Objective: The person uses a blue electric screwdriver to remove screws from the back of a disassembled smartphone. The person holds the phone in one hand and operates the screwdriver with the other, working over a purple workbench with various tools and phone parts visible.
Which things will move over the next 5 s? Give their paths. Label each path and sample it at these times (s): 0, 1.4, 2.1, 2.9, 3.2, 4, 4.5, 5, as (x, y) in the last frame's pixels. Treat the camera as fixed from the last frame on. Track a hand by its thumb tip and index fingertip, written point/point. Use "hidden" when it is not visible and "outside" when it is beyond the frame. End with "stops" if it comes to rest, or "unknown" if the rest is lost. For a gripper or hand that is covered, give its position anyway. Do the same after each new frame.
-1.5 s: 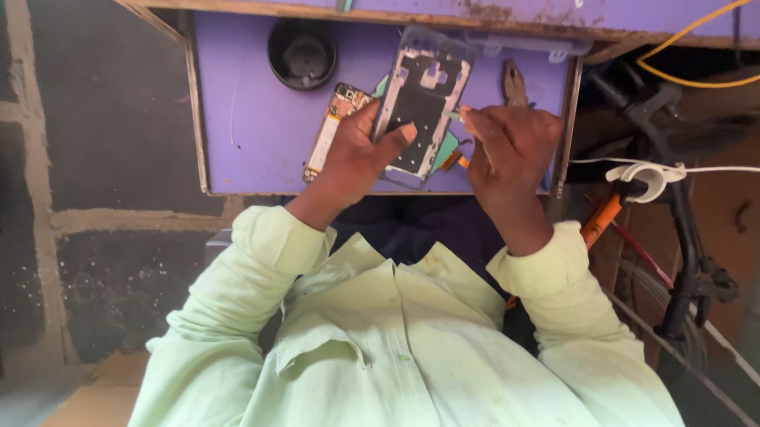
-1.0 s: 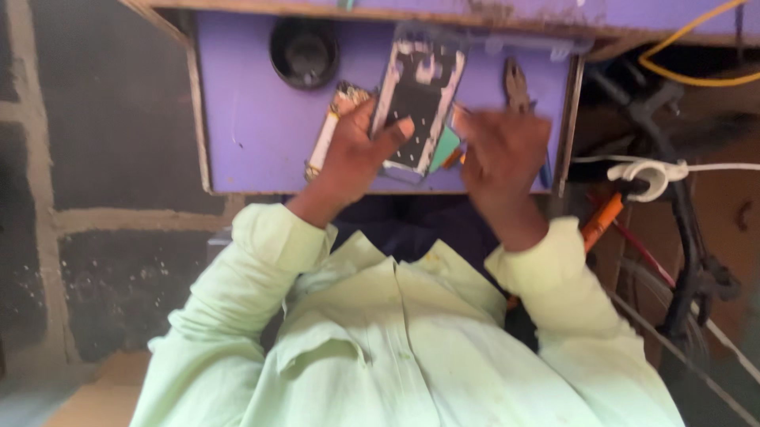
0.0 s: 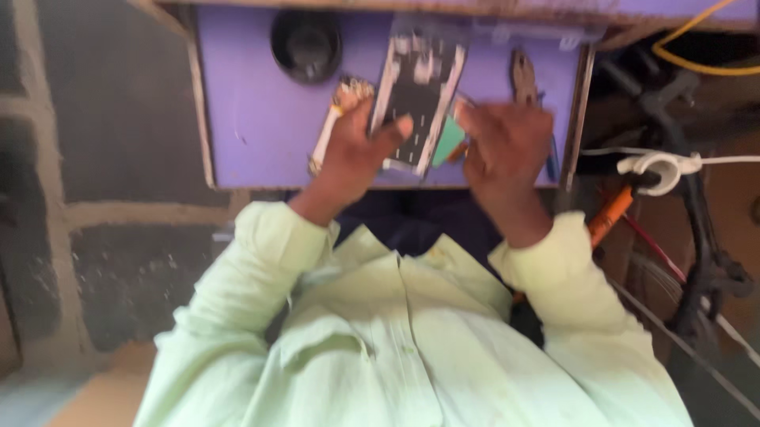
dark blue phone frame with black and silver inner plate: (418, 97) (379, 89) (375, 91) (375, 104) (389, 113) (407, 124) stops
slim silver craft knife: hidden (434, 149) (453, 144) (399, 177) (416, 173) (465, 162) (482, 166) hidden
left hand: (409, 129)/(411, 116) (373, 112)/(393, 63) (325, 95)/(394, 62) (323, 81)/(388, 62) (342, 87)/(402, 75) (370, 95)/(428, 96) (368, 94)/(425, 89) (370, 95)/(423, 92)
right hand: (475, 127)/(457, 112) (431, 153)/(440, 136) (438, 146)/(433, 145) (404, 167)/(409, 161) (388, 182)/(386, 178) (391, 200)/(380, 196) (394, 187)/(387, 185) (393, 189)/(384, 186)

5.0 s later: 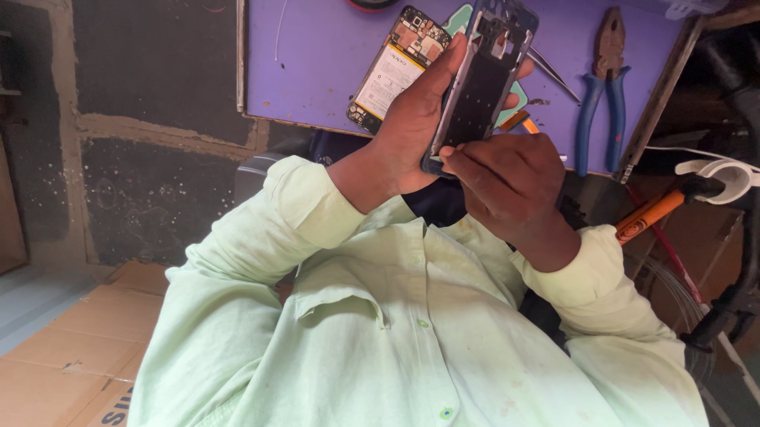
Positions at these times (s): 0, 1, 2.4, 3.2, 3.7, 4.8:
dark blue phone frame with black and silver inner plate: (481, 88) (484, 91) (489, 98) (490, 109) (490, 109) (447, 78)
slim silver craft knife: hidden hidden (548, 142) (550, 140) (551, 147) outside
left hand: (450, 42)/(510, 49) (459, 50)/(515, 65) (469, 54)/(526, 85) (484, 66)/(531, 107) (483, 68)/(529, 109) (415, 38)/(472, 39)
right hand: (452, 159)/(446, 153) (449, 168)/(442, 162) (444, 162)/(440, 160) (443, 175)/(437, 169) (448, 172)/(436, 164) outside

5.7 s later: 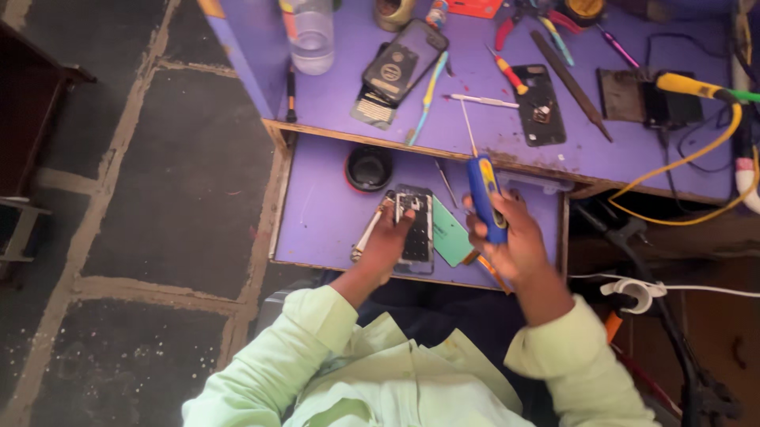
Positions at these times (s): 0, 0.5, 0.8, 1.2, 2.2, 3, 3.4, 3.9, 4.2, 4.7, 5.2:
dark blue phone frame with black and silver inner plate: (412, 229) (415, 214) (416, 199) stops
blue electric screwdriver: (487, 199) (502, 235) (485, 239) (465, 242) (468, 240) (467, 240) (466, 240) (466, 238) (465, 239) (463, 237) (458, 239)
left hand: (410, 212)/(407, 203) (411, 205)/(409, 200) (457, 212)/(459, 194) (463, 221)/(467, 200) (467, 218)/(472, 214) (465, 222)/(468, 213) (463, 223)/(467, 215) (461, 224)/(466, 216) (463, 221)/(467, 212) stops
right hand: (499, 192)/(478, 185) (514, 246)/(493, 225) (492, 251)/(473, 224) (464, 259)/(460, 219) (469, 254)/(467, 215) (470, 253)/(468, 215) (469, 253)/(469, 214) (470, 254)/(468, 215) (468, 252)/(467, 214) (464, 243)/(456, 219) (459, 245)/(448, 231)

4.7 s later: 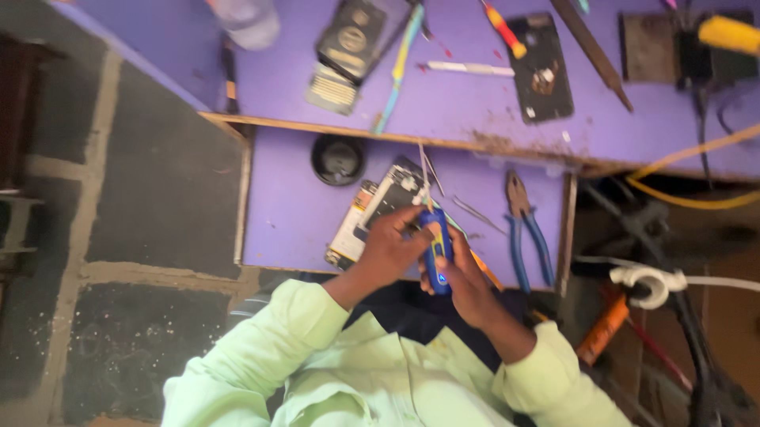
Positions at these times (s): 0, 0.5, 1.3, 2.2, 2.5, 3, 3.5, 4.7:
right hand: (438, 258)/(432, 225) (433, 259)/(423, 240) (434, 261)/(422, 248) (436, 260)/(427, 238) (435, 260)/(425, 241) (436, 259)/(426, 242) (433, 257)/(426, 235) (432, 259)/(422, 237)

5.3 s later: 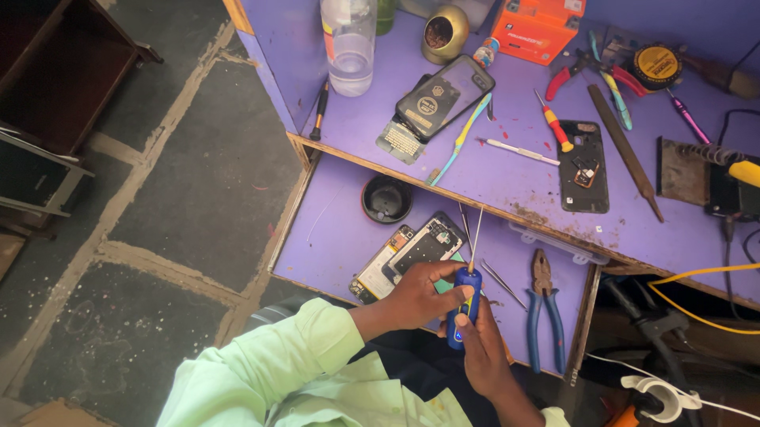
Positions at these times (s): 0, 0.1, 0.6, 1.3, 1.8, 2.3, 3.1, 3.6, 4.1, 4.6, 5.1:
blue electric screwdriver: (463, 308) (462, 308) (461, 307) (460, 306) (461, 307) (462, 306) (459, 308) (458, 314) (460, 316) (462, 310) (506, 300)
left hand: (470, 293)/(480, 285) (470, 293)/(479, 285) (469, 291)/(477, 281) (467, 290)/(476, 276) (468, 290)/(473, 279) (469, 291)/(475, 279) (465, 290)/(472, 284) (467, 295)/(475, 289) (472, 302)/(478, 291) (472, 297)/(478, 286) (422, 233)/(410, 218)
right hand: (461, 316)/(452, 296) (461, 317)/(452, 297) (460, 315)/(452, 293) (459, 315)/(451, 294) (460, 314)/(451, 293) (460, 315)/(451, 291) (454, 312)/(448, 295) (452, 321)/(446, 306) (469, 309)/(455, 292) (474, 301)/(455, 288) (531, 293)/(503, 279)

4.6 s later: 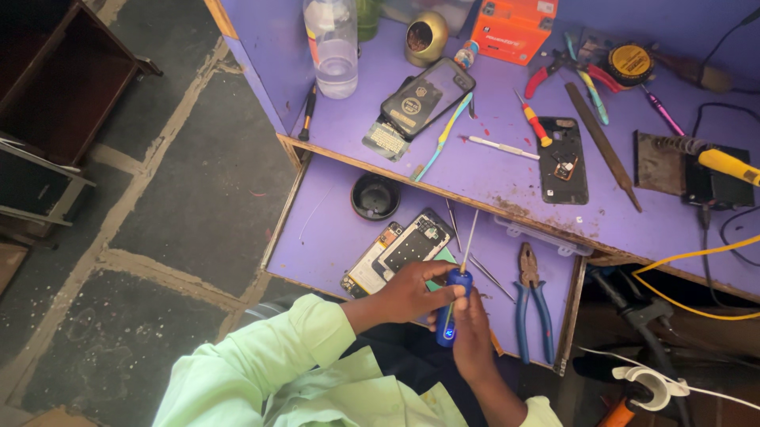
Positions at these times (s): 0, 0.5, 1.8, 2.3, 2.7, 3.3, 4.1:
dark blue phone frame with black and silver inner plate: (414, 246) (414, 246) (418, 255) (439, 273) (451, 283) (460, 247) (458, 249)
blue electric screwdriver: (452, 307) (495, 297) (475, 312) (488, 311) (481, 314) (481, 314) (449, 316)
left hand: (461, 294)/(467, 283) (413, 233)/(401, 219) (415, 281)/(417, 230) (438, 300)/(438, 242) (443, 299)/(459, 259) (433, 267)/(451, 261) (432, 271)/(443, 264)
right hand: (463, 298)/(446, 287) (519, 289)/(492, 277) (484, 296)/(470, 287) (500, 295)/(493, 274) (501, 296)/(480, 284) (485, 307)/(489, 281) (440, 317)/(446, 297)

